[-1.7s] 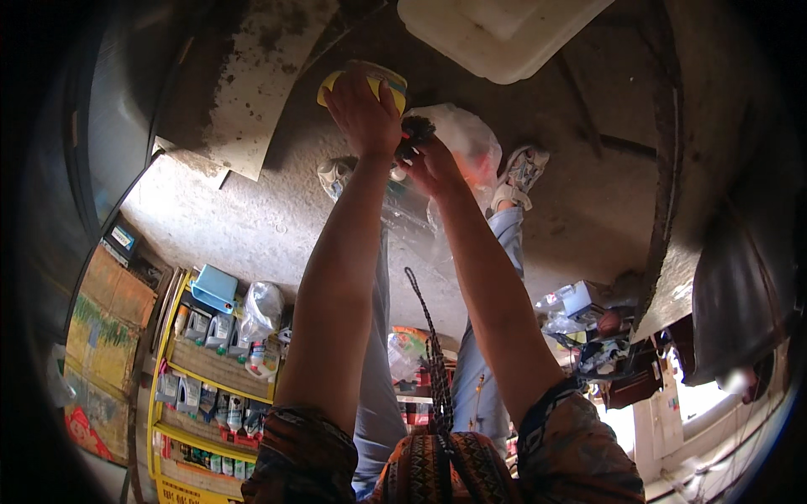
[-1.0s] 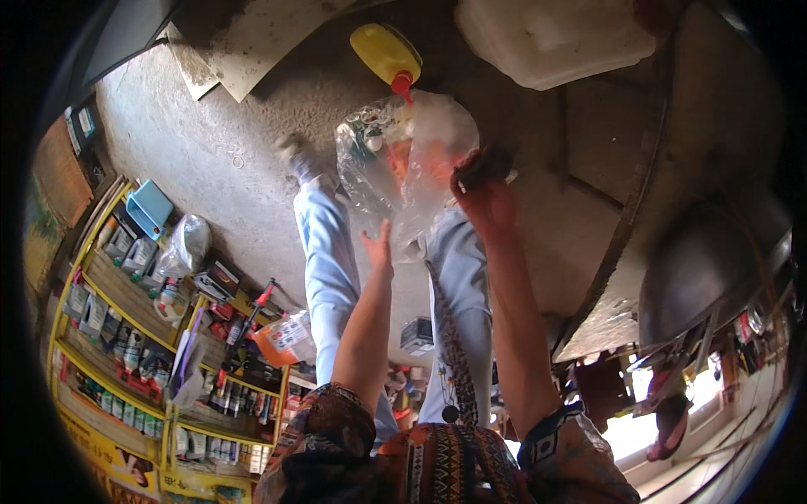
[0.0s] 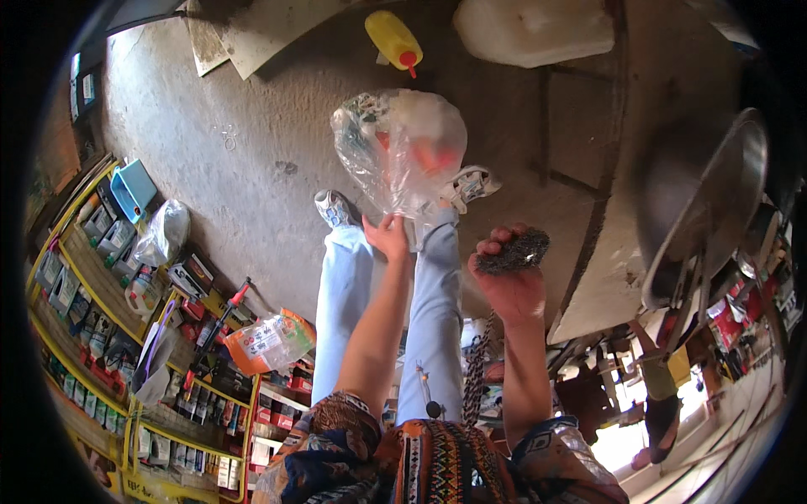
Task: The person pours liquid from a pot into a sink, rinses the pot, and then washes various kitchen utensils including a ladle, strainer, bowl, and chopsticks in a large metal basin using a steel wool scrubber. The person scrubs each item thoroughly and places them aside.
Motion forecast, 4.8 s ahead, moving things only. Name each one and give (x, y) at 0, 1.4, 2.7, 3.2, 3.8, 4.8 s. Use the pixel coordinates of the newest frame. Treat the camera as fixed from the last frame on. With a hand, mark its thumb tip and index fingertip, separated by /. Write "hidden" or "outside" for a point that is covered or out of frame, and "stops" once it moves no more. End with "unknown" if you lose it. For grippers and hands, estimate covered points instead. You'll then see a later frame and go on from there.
translucent plastic bag: (398, 151) (272, 99) (375, 67) stops
steel wool scrubber: (512, 252) (689, 223) (722, 282) (705, 207) (665, 135) (659, 145)
all-steel ladle: hidden hidden (663, 183) (666, 227) (662, 221) (630, 198)
left hand: (405, 216)/(397, 212) (193, 176)/(199, 173) (675, 187)/(659, 192) (664, 242)/(664, 246) (664, 232)/(663, 232) (636, 225)/(623, 196)
right hand: (529, 266)/(522, 231) (690, 229)/(696, 209) (721, 290)/(725, 271) (709, 209)/(709, 195) (655, 137)/(667, 121) (650, 153)/(657, 132)

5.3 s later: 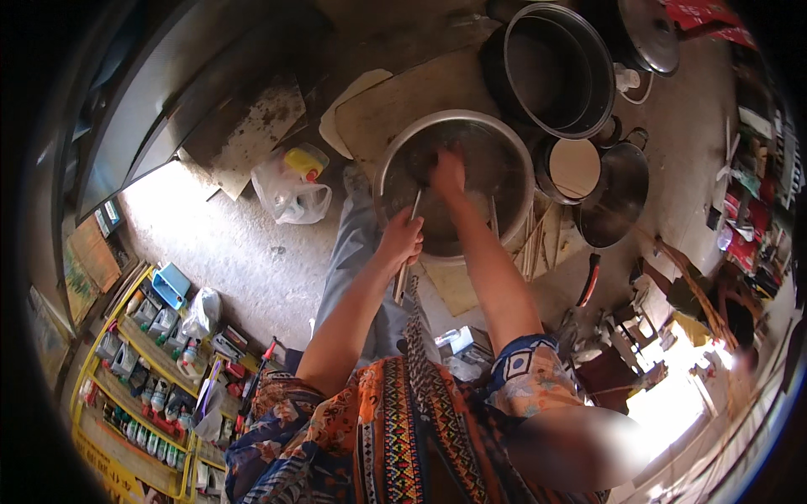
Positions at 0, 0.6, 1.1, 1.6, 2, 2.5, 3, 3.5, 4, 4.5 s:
steel wool scrubber: (441, 159) (433, 177) (461, 149) (449, 179) (456, 165) (466, 166) (454, 161) (463, 173) (479, 189) (468, 175)
left hand: (420, 218)/(423, 215) (421, 217)/(422, 218) (394, 240)/(381, 216) (406, 238)/(402, 222) (402, 240)/(403, 219) (389, 236)/(391, 216) (376, 236)/(397, 211) (394, 230)/(391, 211) (410, 242)/(413, 236) (397, 237)/(392, 208)
right hand: (437, 163)/(435, 149) (432, 178)/(433, 167) (458, 153)/(463, 135) (445, 191)/(442, 172) (439, 173)/(440, 158) (463, 159)/(463, 151) (447, 166)/(444, 154) (464, 168)/(464, 158) (482, 183)/(478, 171) (464, 173)/(465, 158)

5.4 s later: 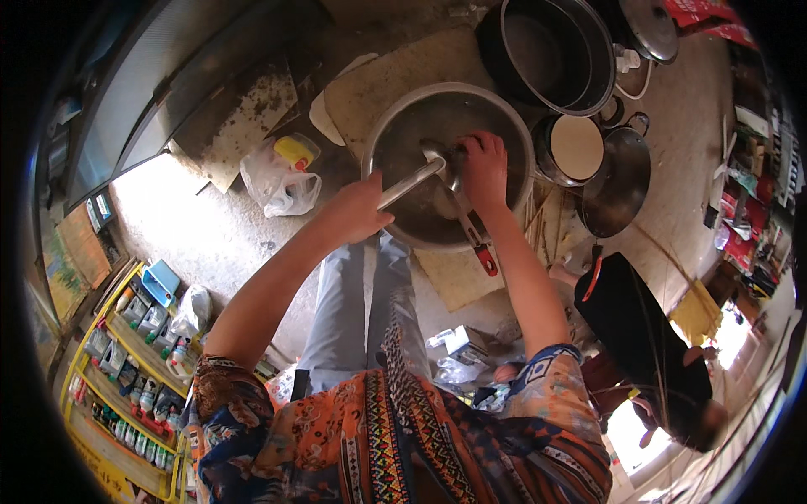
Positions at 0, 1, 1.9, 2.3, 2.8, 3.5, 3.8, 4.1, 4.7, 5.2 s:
steel wool scrubber: (465, 154) (480, 154) (475, 147) (439, 163) (465, 154) (475, 157) hidden hidden hidden hidden
all-steel ladle: (402, 188) (404, 192) (404, 203) (399, 214) (404, 202) (397, 226) (429, 248) (506, 293) (502, 252) (501, 251)
red-handled ladle: (464, 219) (464, 219) (464, 219) (464, 219) (464, 219) (464, 219) (464, 219) (464, 219) (458, 217) (425, 229)
left hand: (389, 217)/(376, 174) (387, 218)/(378, 188) (382, 226)/(374, 221) (385, 229)/(373, 221) (391, 231)/(386, 238) (375, 230)/(403, 259) (415, 248)/(428, 280) (450, 245)/(449, 253) (459, 207)/(459, 207) (428, 225)/(433, 221)
right hand: (467, 159)/(464, 142) (473, 154)/(477, 143) (468, 142)/(467, 137) (441, 171)/(438, 155) (469, 155)/(468, 143) (484, 181)/(484, 168) (452, 207)/(437, 202) (526, 253)/(515, 251) (500, 233)/(499, 227) (480, 179)/(491, 169)

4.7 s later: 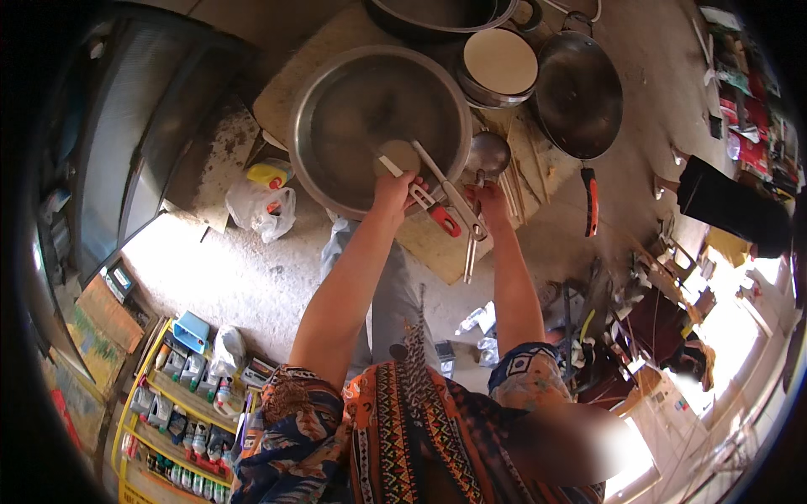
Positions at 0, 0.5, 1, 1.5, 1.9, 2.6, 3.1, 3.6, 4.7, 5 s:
steel wool scrubber: hidden hidden (377, 116) (361, 130) (367, 117) (372, 130) (353, 154) (390, 122) (405, 109) (415, 104)
all-steel ladle: (478, 205) (420, 194) stops
red-handled ladle: (403, 179) (328, 194) (232, 201) (227, 200) (235, 183) (240, 176) (234, 189) (261, 173) (254, 150) (209, 151)
left hand: (409, 171)/(411, 172) (370, 195)/(378, 191) (354, 224)/(358, 207) (353, 219)/(361, 197) (354, 210)/(364, 191) (324, 154)/(359, 179) (299, 163)/(325, 177) (289, 159)/(327, 182) (313, 196)/(310, 200) (285, 211)/(286, 160)
right hand: (474, 188)/(472, 183) (411, 134)/(421, 121) (369, 127)/(371, 107) (370, 136)/(362, 124) (374, 127)/(364, 116) (382, 140)/(375, 124) (360, 156)/(353, 145) (382, 123)/(382, 117) (404, 110)/(409, 103) (413, 115)/(413, 97)

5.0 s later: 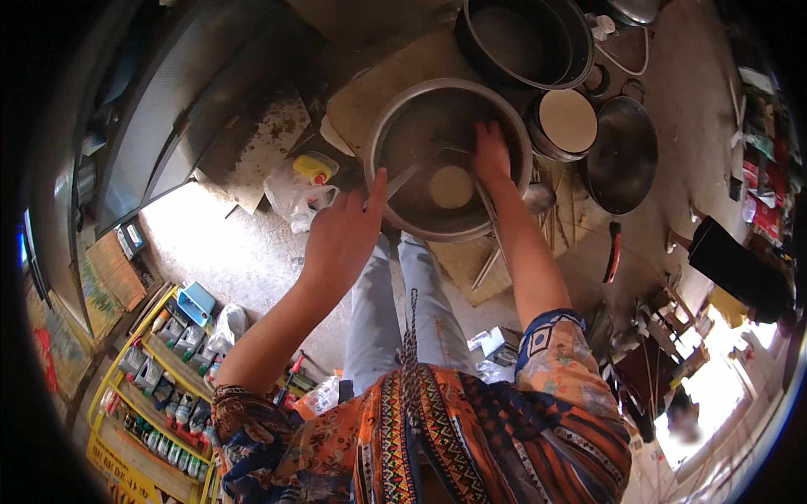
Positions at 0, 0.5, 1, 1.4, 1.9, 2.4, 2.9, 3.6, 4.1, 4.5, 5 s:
steel wool scrubber: (480, 136) (491, 154) (401, 169) (397, 178) (463, 146) (444, 150) (458, 144) (464, 142) (433, 161) (455, 134) (430, 161)
red-handled ladle: (402, 179) (401, 161) (421, 158) (409, 166) (394, 190) (407, 209) (399, 211) (398, 206) (401, 208) (407, 215) (407, 217)
left hand: (362, 218)/(375, 171) (362, 184)/(378, 137) (374, 180)/(379, 138) (370, 190)/(370, 146) (365, 229)/(361, 199) (405, 231)/(394, 231) (384, 250)/(377, 253) (387, 243)/(376, 246) (391, 239)/(378, 242) (388, 254)/(376, 256) (404, 247)/(399, 258)
right hand: (477, 146)/(480, 129) (489, 165)/(493, 152) (415, 187)/(411, 159) (414, 196)/(412, 163) (468, 148)/(470, 130) (450, 153)/(445, 139) (459, 140)/(461, 127) (465, 143)/(467, 126) (437, 165)/(426, 155) (453, 130)/(448, 126) (441, 166)/(431, 157)

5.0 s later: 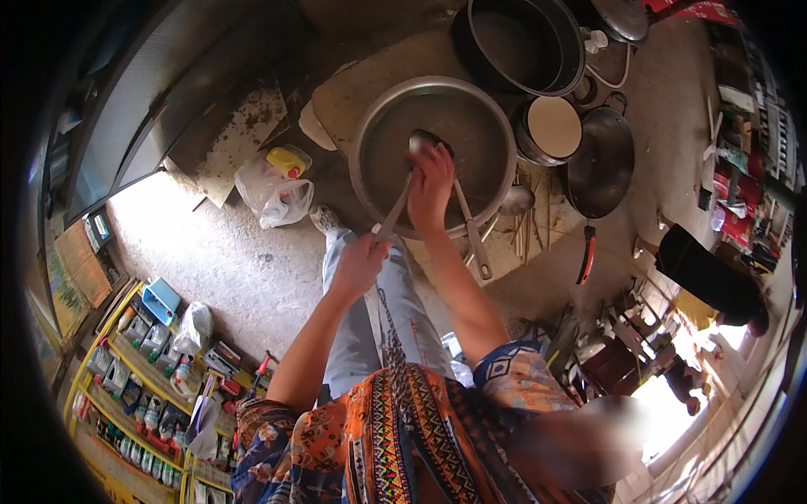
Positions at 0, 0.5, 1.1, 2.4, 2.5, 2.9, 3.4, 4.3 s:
steel wool scrubber: (417, 157) (453, 144) (419, 152) hidden hidden hidden hidden (416, 134)
red-handled ladle: (395, 213) (390, 219) (394, 219) (538, 273) (537, 268) (485, 244) (476, 249) (476, 249)
long flat-handled steel utensil: (463, 204) (463, 204) (463, 204) (463, 204) (463, 204) (467, 203) (442, 194) (395, 187)
left hand: (385, 244)/(379, 256) (368, 263)/(366, 274) (374, 259)/(370, 267) (455, 277)/(449, 263) (451, 260)/(444, 254) (478, 233)/(477, 241) (440, 223)/(452, 219) (397, 214)/(405, 221)
right hand: (428, 163)/(419, 153) (455, 136)/(451, 129) (427, 166)/(418, 151) (547, 246)/(531, 240) (540, 248)/(524, 246) (488, 225)/(486, 227) (513, 229)/(518, 224) (420, 141)/(414, 126)

